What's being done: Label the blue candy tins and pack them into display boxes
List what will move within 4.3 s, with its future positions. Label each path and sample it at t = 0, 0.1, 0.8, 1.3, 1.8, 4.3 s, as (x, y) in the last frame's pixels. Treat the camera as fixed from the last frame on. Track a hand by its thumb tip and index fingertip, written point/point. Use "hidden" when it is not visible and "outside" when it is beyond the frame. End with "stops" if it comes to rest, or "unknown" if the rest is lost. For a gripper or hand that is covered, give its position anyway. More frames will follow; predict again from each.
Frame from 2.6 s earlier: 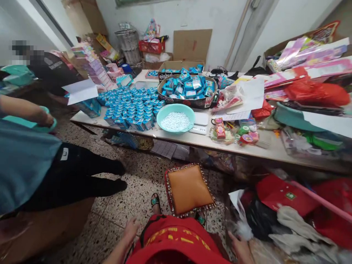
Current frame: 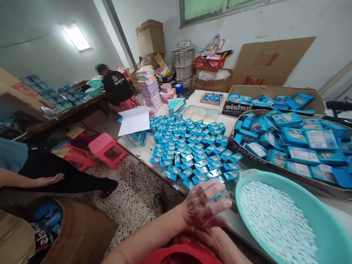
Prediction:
white sheet of holographic stickers: (134, 121) (134, 121) (138, 129) (136, 130) (124, 132) (133, 151)
stack of blue candy tins: hidden hidden hidden hidden (123, 119) (134, 130)
left hand: (227, 226)/(228, 202) (183, 184)/(182, 170) (131, 116)/(130, 113) (130, 114)/(132, 115) (111, 130)/(113, 133) (132, 127)/(141, 131)
right hand: (177, 186)/(175, 187) (178, 179)/(175, 183) (150, 146)/(154, 151) (142, 123)/(146, 124) (116, 132)/(116, 136) (135, 144)/(135, 147)

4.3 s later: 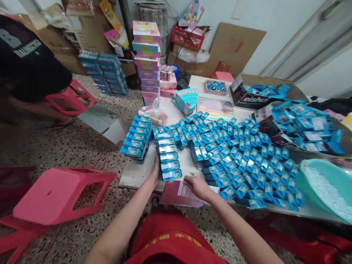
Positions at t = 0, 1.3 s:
white sheet of holographic stickers: (184, 194) (253, 168)
left hand: (157, 153)/(168, 153) (149, 149)/(154, 145)
right hand: (184, 182)/(185, 186) (185, 148)/(180, 144)

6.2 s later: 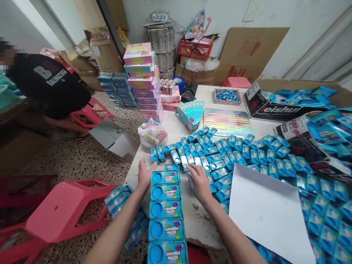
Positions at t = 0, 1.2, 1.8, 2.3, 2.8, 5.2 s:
blue candy tin: (154, 155) (160, 152) (160, 158) (153, 154) (206, 137) hidden
blue candy tin: (172, 168) (172, 168) (172, 168) (169, 154) (217, 149) (219, 152)
right hand: (188, 174)/(184, 166) (172, 144)/(171, 139) (179, 170)/(175, 164) (172, 161)/(174, 154) (217, 153)/(217, 145) (211, 184)/(206, 174)

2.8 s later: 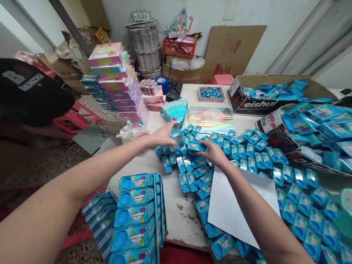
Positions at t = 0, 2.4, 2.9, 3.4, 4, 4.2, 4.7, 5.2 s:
white sheet of holographic stickers: (243, 205) (243, 205) (241, 205) (239, 209) (232, 214) (230, 214) (230, 215) (234, 214)
stack of blue candy tins: (136, 220) hidden (137, 207) stops
holographic sticker strip: hidden hidden hidden hidden hidden hidden (225, 199) outside
right hand: (196, 152)/(197, 144) (185, 184)/(183, 174) (243, 178)/(247, 172) (231, 175)/(228, 173) (210, 181)/(204, 176) (209, 184)/(206, 182) (242, 200)/(244, 199) outside

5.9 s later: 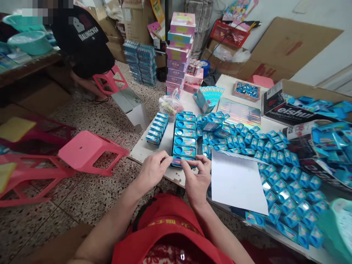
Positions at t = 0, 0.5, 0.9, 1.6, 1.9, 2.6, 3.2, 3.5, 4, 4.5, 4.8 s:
white sheet of holographic stickers: (237, 181) (237, 181) (237, 181) (235, 176) (233, 178) (233, 179) (230, 181) (230, 179) (239, 176) stops
holographic sticker strip: hidden hidden hidden hidden hidden hidden hidden hidden (260, 151) (212, 162) (178, 151)
left hand: (172, 157)/(170, 166) (177, 156)/(168, 162) (168, 154)/(167, 151) (209, 166)/(207, 163) (214, 148)/(213, 144) (213, 147)/(215, 147) (212, 147)/(214, 148) (212, 147)/(214, 148) (230, 143)/(232, 141) (207, 160)/(209, 160) (169, 147)/(170, 146)
right hand: (184, 159)/(185, 163) (186, 159)/(195, 159) (185, 158)/(196, 154) (217, 151)/(219, 145) (215, 156)/(221, 147) (219, 153)/(217, 149) (219, 152)/(217, 148) (222, 148)/(221, 150) (272, 151)/(271, 157) (222, 160)/(223, 166) (186, 147)/(188, 153)

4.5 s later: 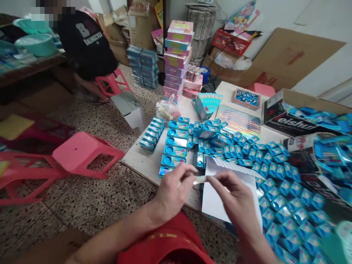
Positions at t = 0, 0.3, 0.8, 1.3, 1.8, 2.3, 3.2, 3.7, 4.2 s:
holographic sticker strip: (200, 179) (167, 163) (170, 161) stops
holographic sticker strip: hidden hidden hidden hidden hidden hidden hidden (247, 173) (183, 160)
left hand: (195, 176)/(198, 175) (158, 157)/(159, 156) (159, 155)/(161, 153) (161, 190)/(163, 190) (208, 163)/(208, 159) (210, 161)/(210, 166) (209, 159)/(211, 164) (241, 171)/(239, 168) (173, 157)/(171, 154)
right hand: (212, 176)/(213, 183) (175, 159)/(178, 165) (178, 157)/(189, 154) (223, 148)/(223, 147) (211, 165)/(214, 158) (211, 166)/(212, 156) (222, 164)/(220, 166) (259, 174)/(258, 176) (197, 162)/(197, 163)

